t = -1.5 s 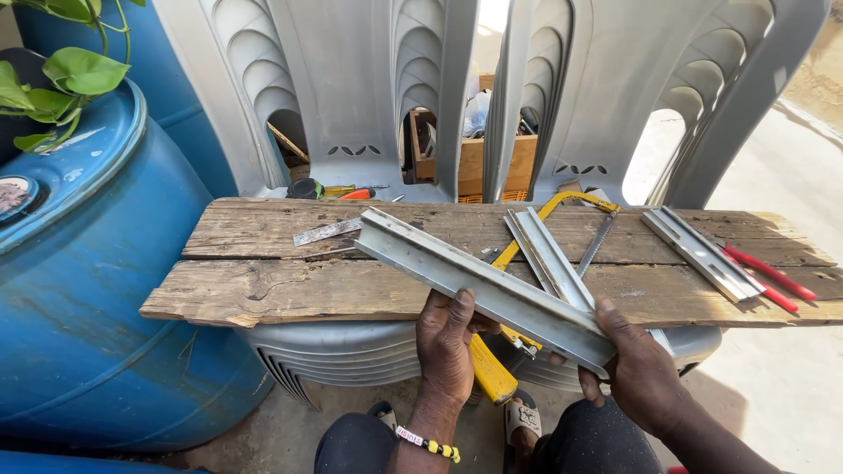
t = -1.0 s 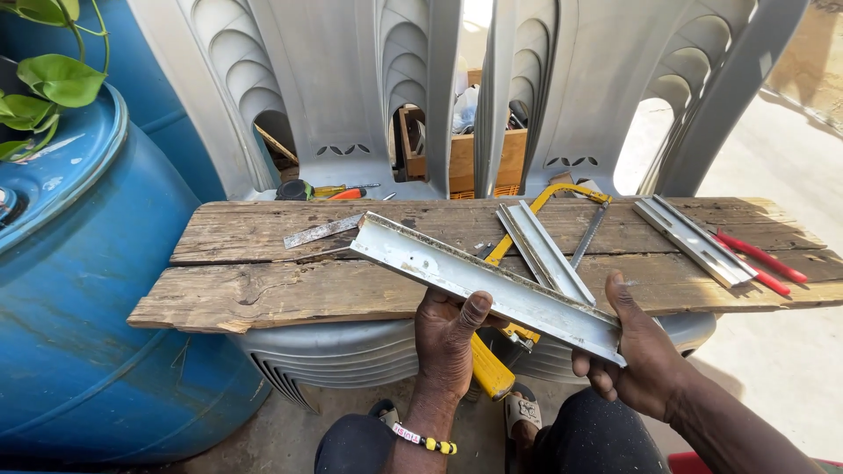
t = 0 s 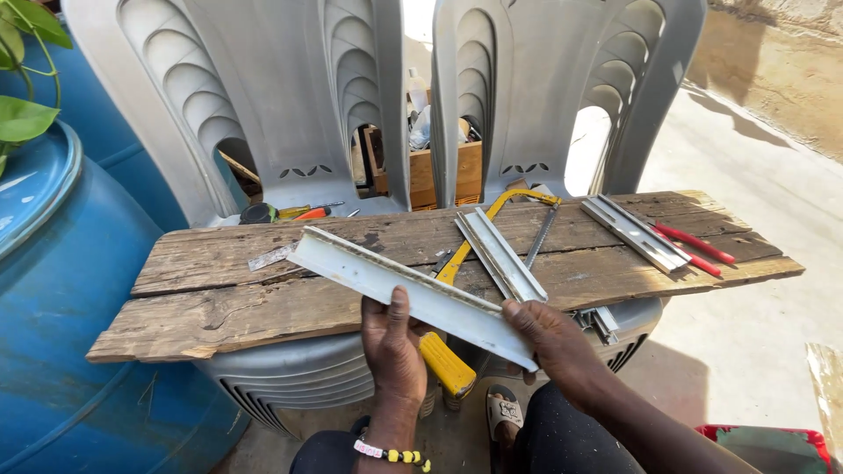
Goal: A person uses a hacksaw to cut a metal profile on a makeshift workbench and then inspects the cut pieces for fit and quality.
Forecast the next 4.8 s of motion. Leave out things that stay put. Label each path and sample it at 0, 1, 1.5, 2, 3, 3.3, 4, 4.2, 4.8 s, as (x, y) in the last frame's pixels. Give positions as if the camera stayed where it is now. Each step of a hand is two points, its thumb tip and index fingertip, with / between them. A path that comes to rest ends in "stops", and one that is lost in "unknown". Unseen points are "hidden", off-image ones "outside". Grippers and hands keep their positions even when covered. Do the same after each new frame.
long white metal profile: (415, 296) (410, 326) (413, 325) (393, 301) (411, 298) (411, 298) (422, 296) stops
short aluminum profile: (501, 257) (590, 229) (621, 242) (614, 251) stops
left hand: (400, 296)/(393, 274) (379, 300)/(381, 280) (382, 301)/(384, 279) (399, 304)/(378, 277) (399, 314)/(402, 277) (402, 309)/(407, 287) (421, 312)/(419, 289) (426, 317)/(421, 290) (430, 308)/(419, 287)
right hand: (514, 304)/(508, 338) (606, 262)/(619, 247) (643, 276)/(677, 264) (580, 262)/(573, 260) (495, 341)/(498, 298) (506, 327)/(500, 310) (521, 294)/(498, 351) (525, 288)/(498, 352) (524, 287)/(507, 310)

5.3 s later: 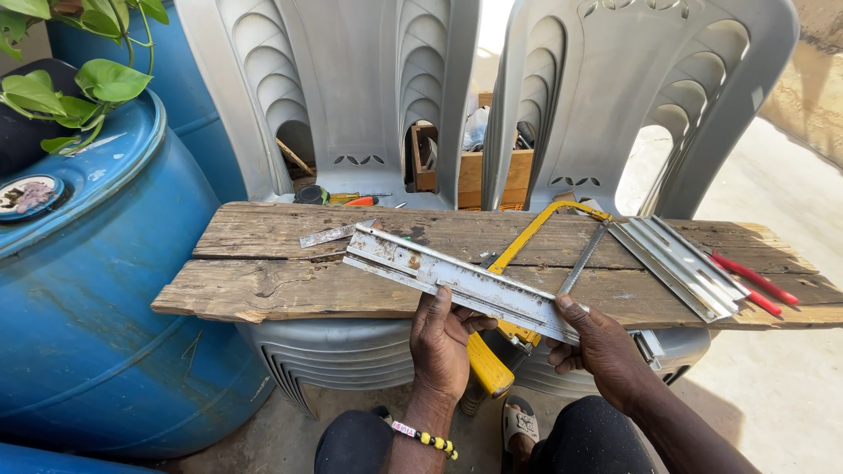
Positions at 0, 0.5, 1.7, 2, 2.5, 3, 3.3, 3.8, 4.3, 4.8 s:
left hand: (447, 291)/(457, 281) (460, 292)/(462, 275) (465, 294)/(465, 279) (464, 297)/(460, 281) (464, 302)/(459, 287) (466, 298)/(464, 293) (464, 296)/(458, 289) (465, 304)/(459, 301) (447, 304)/(450, 301) (454, 304)/(452, 298)
right hand: (564, 297)/(548, 322) (550, 309)/(549, 327) (551, 312)/(555, 312) (553, 314)/(555, 299) (552, 316)/(570, 286) (559, 310)/(573, 286) (550, 335)/(591, 268) (551, 331)/(590, 268) (554, 329)/(570, 290) (557, 330)/(572, 289)

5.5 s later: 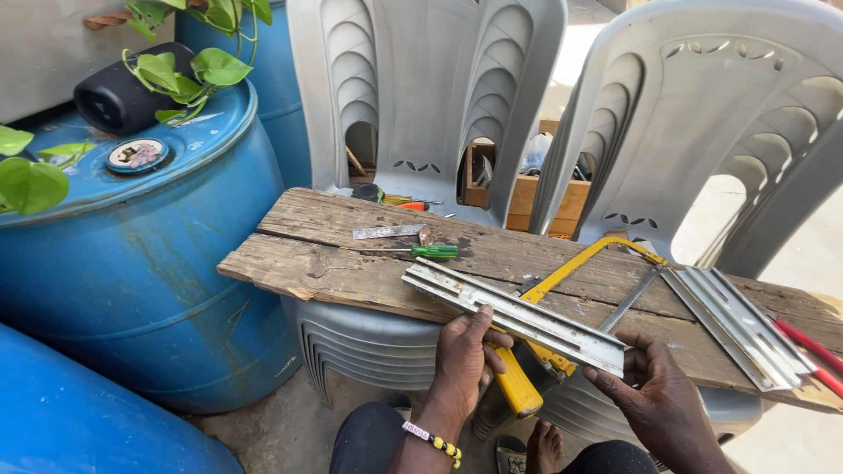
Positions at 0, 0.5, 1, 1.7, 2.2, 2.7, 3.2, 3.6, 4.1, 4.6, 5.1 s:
long white metal profile: (514, 316) (504, 313) (495, 317) (499, 314) (501, 316) (502, 315) (499, 316) (483, 317) (491, 318) (474, 318) (454, 316)
left hand: (489, 306)/(495, 326) (502, 318)/(499, 316) (458, 305)/(491, 300) (494, 325)/(497, 327) (498, 330)/(506, 311) (502, 334)/(511, 305) (493, 320)/(496, 324) (469, 314)/(478, 308) (474, 312)/(478, 287) (471, 329)/(465, 276) (454, 331)/(452, 278)
right hand: (590, 373)/(611, 339) (586, 370)/(614, 324) (594, 364)/(616, 324) (595, 363)/(614, 325) (598, 365)/(619, 327) (596, 366)/(619, 332) (593, 368)/(630, 349) (591, 373)/(616, 336) (596, 371)/(617, 337) (584, 378)/(608, 337) (586, 370)/(583, 354)

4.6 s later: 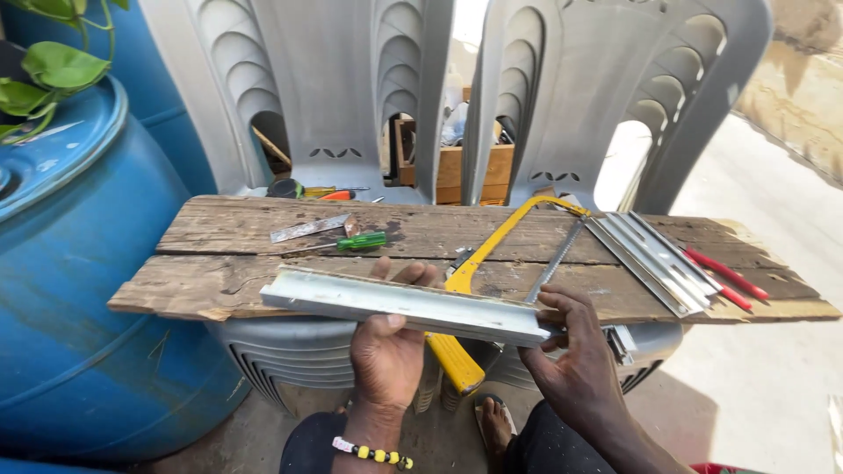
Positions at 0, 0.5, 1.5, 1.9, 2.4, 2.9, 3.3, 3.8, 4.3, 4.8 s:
long white metal profile: (404, 305) (383, 308) (392, 309) (394, 310) (395, 309) (395, 311) (402, 313) (405, 313) (414, 315) (415, 318)
left hand: (400, 318)/(389, 264) (385, 323)/(375, 268) (392, 306)/(380, 264) (395, 307)/(385, 265) (406, 314)/(397, 267) (409, 312)/(400, 275) (413, 312)/(403, 279) (421, 314)/(410, 283) stops
right hand: (522, 342)/(539, 298) (521, 335)/(517, 319) (528, 329)/(522, 329) (525, 331)/(523, 333) (529, 329)/(523, 325) (529, 327)/(532, 333) (540, 321)/(535, 307) (542, 320)/(539, 321) (528, 328)/(522, 311) (521, 336)/(513, 337)

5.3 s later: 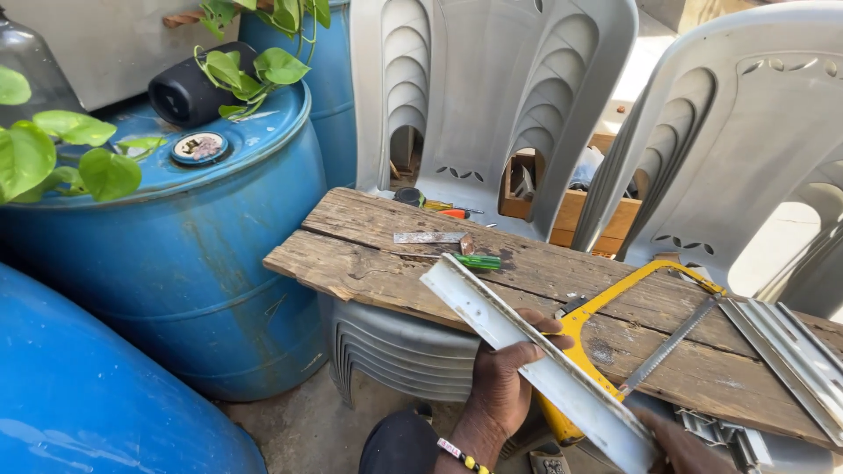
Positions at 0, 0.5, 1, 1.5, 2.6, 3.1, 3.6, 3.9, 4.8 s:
long white metal profile: (540, 359) (568, 367) (552, 363) (554, 359) (550, 355) (553, 360) (562, 367) (563, 367) (571, 348)
left hand: (544, 352)/(546, 322) (590, 388)/(597, 340) (568, 364)/(591, 346) (568, 359)/(568, 330) (572, 376)/(574, 322) (579, 385)/(579, 318) (588, 390)/(588, 346) (587, 390)/(589, 352) (572, 365)/(563, 309)
right hand: (616, 463)/(630, 395) (647, 472)/(662, 411) (634, 470)/(648, 405) (643, 454)/(667, 389) (692, 425)/(708, 369) (701, 421)/(708, 374) (710, 423)/(719, 374) (712, 422)/(718, 380) (734, 407)/(714, 387)

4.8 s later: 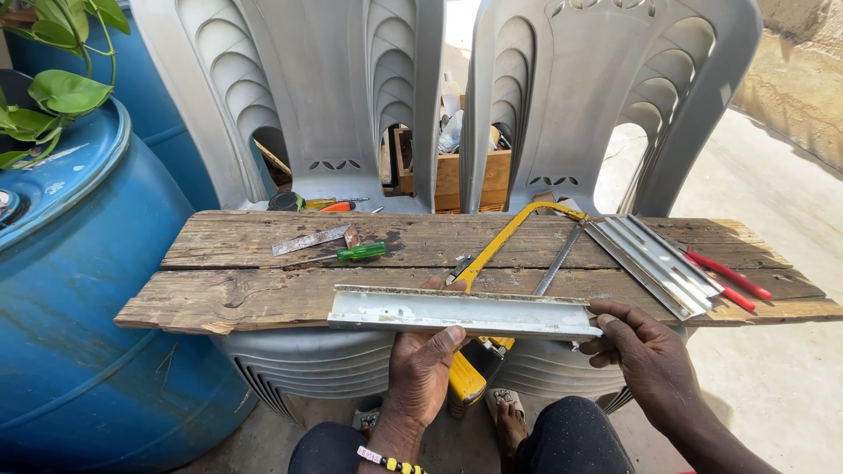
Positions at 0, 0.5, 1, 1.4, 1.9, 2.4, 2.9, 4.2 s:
long white metal profile: (461, 313) (459, 310) (456, 310) (457, 310) (455, 310) (446, 312) (439, 314) (437, 319)
left hand: (458, 333)/(443, 280) (455, 331)/(438, 279) (452, 331)/(435, 279) (453, 332)/(436, 280) (450, 330)/(435, 281) (443, 335)/(428, 278) (439, 339)/(431, 278) (435, 325)/(419, 277)
right hand: (604, 320)/(587, 308) (598, 321)/(584, 309) (595, 327)/(582, 314) (595, 328)/(580, 315) (596, 326)/(586, 312) (588, 332)/(579, 313) (581, 338)/(571, 322) (568, 356)/(552, 338)

